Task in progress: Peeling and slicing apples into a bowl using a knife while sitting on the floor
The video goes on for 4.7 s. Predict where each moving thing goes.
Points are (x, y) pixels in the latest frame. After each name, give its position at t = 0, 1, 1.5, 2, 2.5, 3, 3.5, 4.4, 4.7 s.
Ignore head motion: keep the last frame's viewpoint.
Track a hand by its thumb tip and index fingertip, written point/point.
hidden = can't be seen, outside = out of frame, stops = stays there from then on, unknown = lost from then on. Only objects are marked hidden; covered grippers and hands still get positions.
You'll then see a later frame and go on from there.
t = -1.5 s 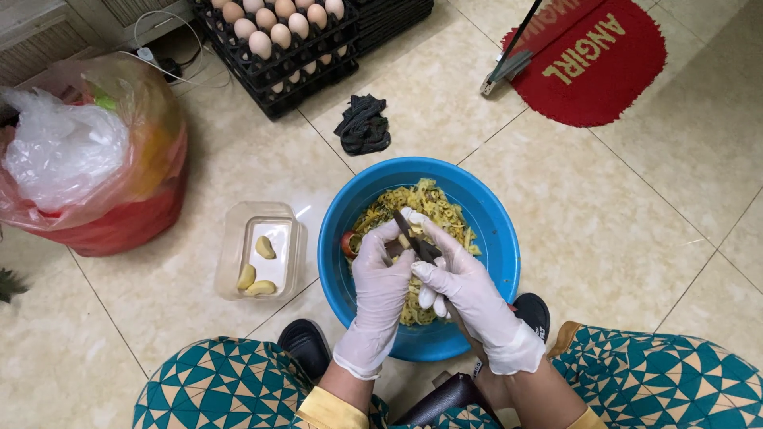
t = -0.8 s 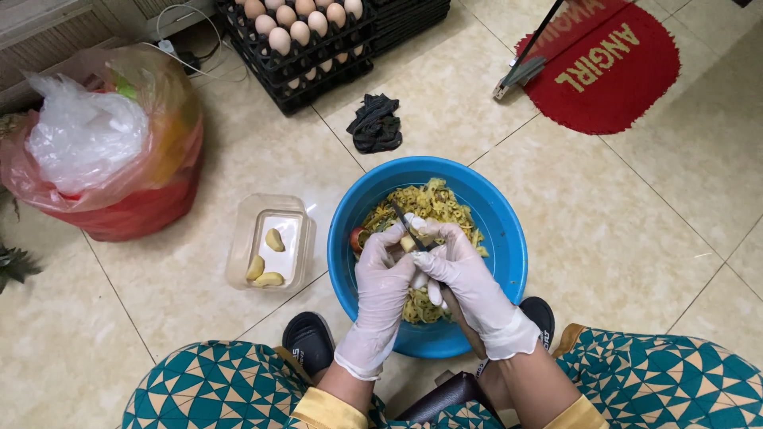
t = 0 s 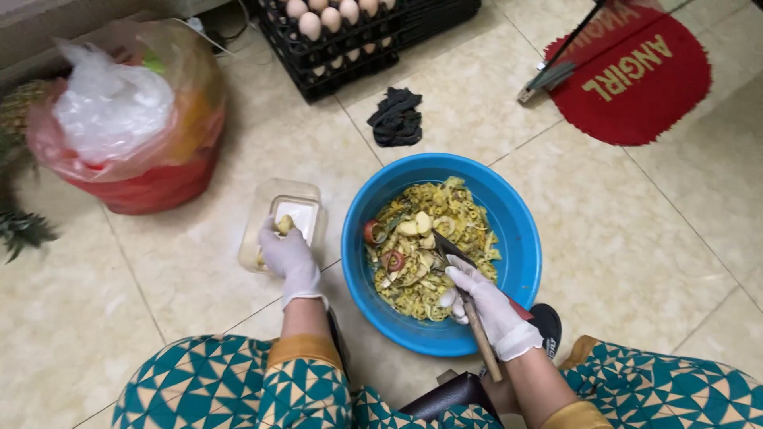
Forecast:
dark-bladed knife with wooden handle: (469, 307) (480, 298) (485, 282) (471, 307) (466, 311) (464, 307) (462, 302) (465, 307) (473, 294)
peeled apple wedge: (284, 224) (290, 249) stops
peeled apple wedge: (408, 228) (426, 236) (413, 226) (431, 251) (424, 255) (422, 251) (428, 253) (431, 246) (449, 238)
left hand: (294, 223)/(272, 218) (415, 229)/(413, 211) (406, 207)/(430, 208) (421, 229)/(456, 229) (421, 225)/(447, 231) (426, 219)/(442, 234) (421, 226)/(429, 242) (426, 228)/(447, 215) (453, 239)/(444, 201)
right hand: (448, 269)/(448, 258) (471, 263)/(471, 247) (477, 253)/(476, 221) (424, 307)/(441, 244) (426, 314)/(439, 250) (428, 312)/(436, 253) (433, 306)/(438, 243) (440, 309)/(443, 240) (444, 290)/(459, 225)

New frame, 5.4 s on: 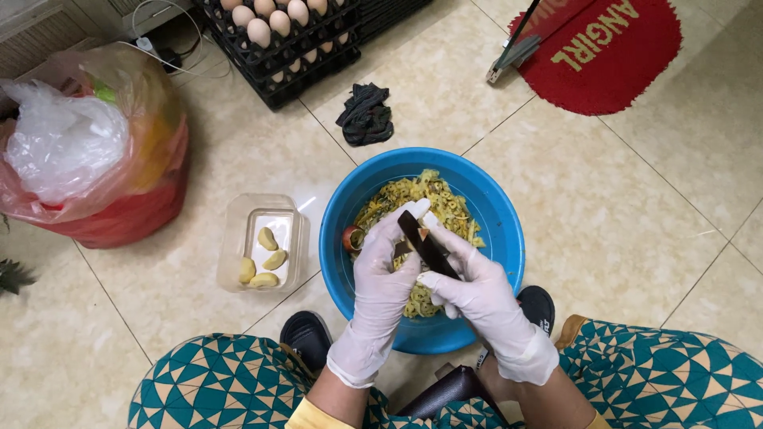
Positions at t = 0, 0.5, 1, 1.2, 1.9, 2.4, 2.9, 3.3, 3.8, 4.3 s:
dark-bladed knife with wooden handle: (451, 278) (450, 290) (444, 289) (444, 290) (455, 283) (456, 293) (456, 291) (456, 291) (447, 279) (436, 279)
peeled apple wedge: (417, 240) (414, 239) (411, 237) (411, 238) (339, 235) (278, 265) stops
peeled apple wedge: hidden hidden hidden hidden (379, 230) (379, 230) (390, 228) (387, 222) (398, 230) (400, 224)
left hand: (423, 241)/(414, 206) (423, 246)/(410, 211) (415, 251)/(362, 191) (416, 255)/(361, 197) (343, 249)/(312, 209) (337, 220)/(320, 208) (381, 235)/(388, 234) (389, 224)/(381, 231) (396, 231)/(402, 213) (394, 230)/(406, 204)
right hand: (422, 281)/(432, 224) (425, 269)/(425, 215) (420, 256)/(415, 217) (419, 258)/(415, 220) (433, 247)/(428, 231) (436, 256)/(437, 242) (439, 257)/(434, 242) (436, 256)/(433, 237) (431, 248)/(425, 222) (407, 281)/(418, 215)

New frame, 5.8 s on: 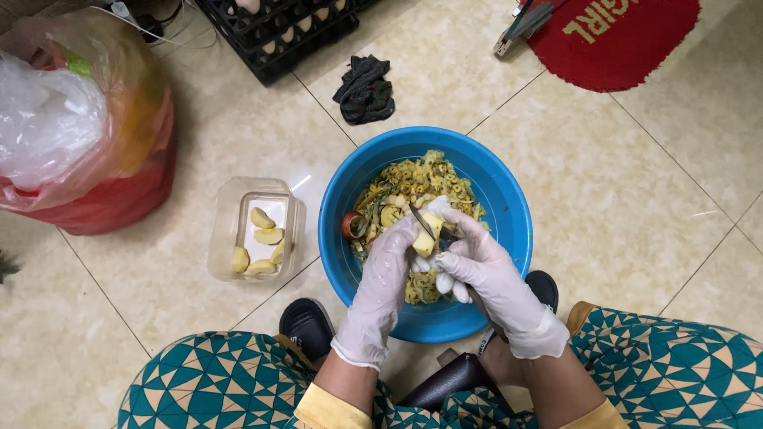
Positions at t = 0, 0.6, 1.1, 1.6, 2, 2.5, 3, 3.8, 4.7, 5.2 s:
dark-bladed knife with wooden handle: (459, 272) (462, 264) (467, 261) (460, 272) (477, 266) (464, 282) (434, 279) (429, 267) (438, 284) (487, 270)
peeled apple wedge: (427, 232) (430, 218) (427, 222) (423, 222) (410, 212) (314, 214) (368, 229) (245, 210) (243, 228) hidden
left hand: (419, 224)/(432, 205) (429, 231)/(429, 188) (438, 225)/(423, 203) (434, 232)/(408, 208) (421, 224)/(394, 200) (327, 215)/(295, 194) (380, 254)/(376, 190) (258, 214)/(235, 207) (261, 229)/(238, 227) (251, 202)/(243, 194)
right hand: (434, 260)/(438, 212) (429, 265)/(438, 201) (431, 257)/(443, 205) (424, 259)/(432, 204) (463, 225)/(450, 207) (435, 247)/(432, 205) (412, 275)/(401, 215) (414, 228)/(410, 212) (413, 250)/(413, 240) (457, 241)/(469, 218)

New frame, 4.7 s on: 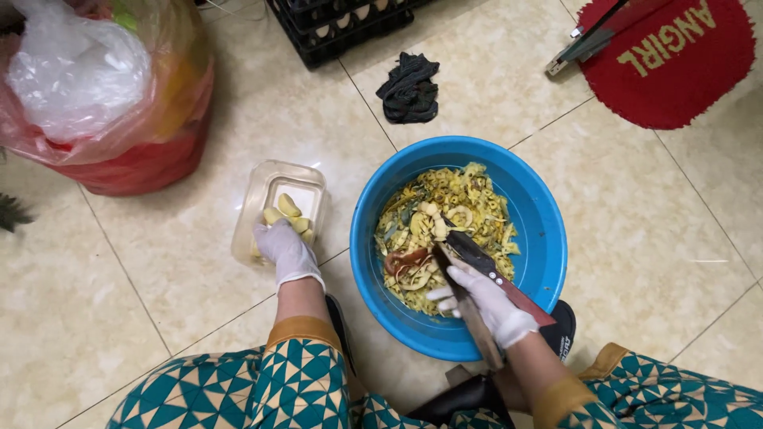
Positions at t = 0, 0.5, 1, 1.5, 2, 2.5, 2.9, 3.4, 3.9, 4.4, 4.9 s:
dark-bladed knife with wooden handle: (466, 305) (531, 305) outside outside outside (642, 416) outside outside (554, 318) (543, 323) (529, 301)
peeled apple wedge: (275, 217) hidden hidden hidden hidden hidden hidden (449, 344) stops
dark red apple: hidden hidden hidden outside outside (680, 425) outside outside (547, 280) (547, 292) (569, 299)
left hand: (291, 220)/(267, 213) (290, 193)/(282, 183) (426, 199)/(409, 184) (457, 234)/(459, 231) (452, 262)/(457, 266) (454, 275)/(460, 271) (508, 277)/(508, 257) (550, 252)/(617, 255) (465, 215)/(512, 218) (476, 224)/(497, 232) (501, 242)/(510, 224)
right hand: (446, 267)/(444, 256) (507, 271)/(516, 246) outside outside outside/(691, 421) (622, 407)/(664, 394) outside/(748, 337) (713, 342)/(731, 145) (536, 324)/(539, 238) (506, 319)/(523, 238) (500, 295)/(517, 252)

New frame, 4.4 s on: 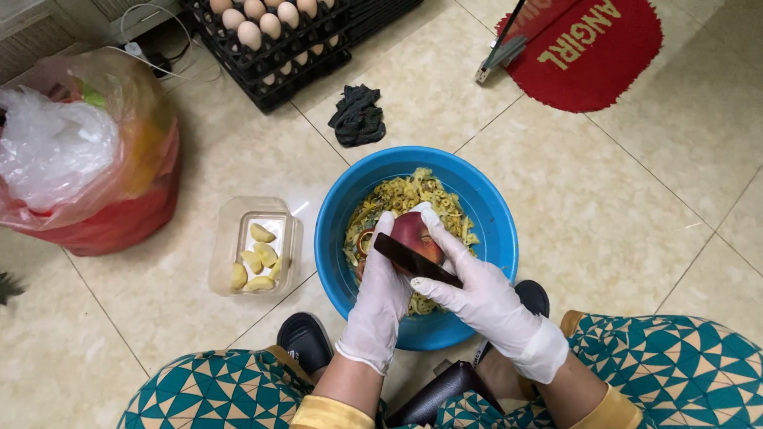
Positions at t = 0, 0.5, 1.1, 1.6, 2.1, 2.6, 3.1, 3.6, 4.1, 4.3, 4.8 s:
dark-bladed knife with wooden handle: (448, 280) (444, 268) (463, 277) (455, 265) (471, 271) (466, 254) (486, 261) (452, 267) (454, 264) (459, 257) (461, 256)
dark red apple: (416, 242) (427, 242) (433, 243) (439, 245) (441, 247) (461, 229) (413, 222) (398, 228) (403, 236) (412, 246) (413, 226)
left hand: (387, 210)/(413, 216) (398, 217)/(411, 203) (399, 208)/(428, 197) (407, 232)/(407, 202) (413, 220)/(429, 207) (457, 263)/(424, 202) (379, 219)/(390, 183) (364, 200)/(392, 190) (376, 200)/(406, 199) (390, 201)/(411, 212) (388, 201)/(405, 207)
right hand: (413, 281)/(424, 213) (415, 266)/(431, 229) (426, 292)/(441, 222) (425, 268)/(443, 212) (434, 283)/(463, 194) (451, 246)/(455, 190) (480, 220)/(456, 195) (418, 269)/(431, 201) (420, 264)/(430, 195) (421, 261)/(425, 208) (430, 252)/(441, 186)

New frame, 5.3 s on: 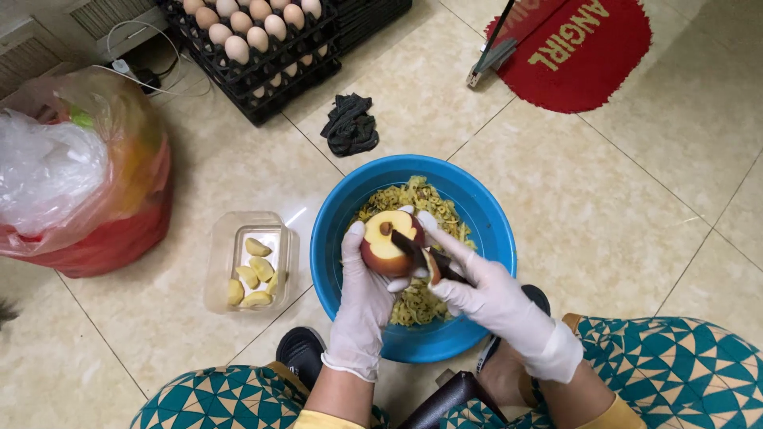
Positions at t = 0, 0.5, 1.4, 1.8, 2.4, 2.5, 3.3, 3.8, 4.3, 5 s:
dark-bladed knife with wooden handle: (453, 275) (456, 274) (461, 263) (458, 266) (450, 265) (449, 268) (452, 262) stops
dark red apple: (392, 243) (395, 248) (408, 238) (401, 240) (403, 236) (400, 236) (400, 239) (398, 250) (401, 236) (395, 236)
left hand: (366, 210)/(395, 218) (365, 219)/(395, 226) (393, 230)/(397, 214) (385, 223)/(396, 211) (385, 220)/(398, 205) (381, 223)/(395, 205) (381, 222)/(399, 201) (380, 221)/(406, 220) (390, 220)/(392, 221) (388, 225)/(382, 209)
right hand: (424, 275)/(427, 212) (424, 276)/(422, 217) (425, 265)/(439, 200) (431, 267)/(429, 213) (424, 266)/(432, 223) (425, 277)/(439, 223) (426, 264)/(436, 216) (436, 271)/(433, 234) (425, 267)/(428, 224) (425, 268)/(434, 218)

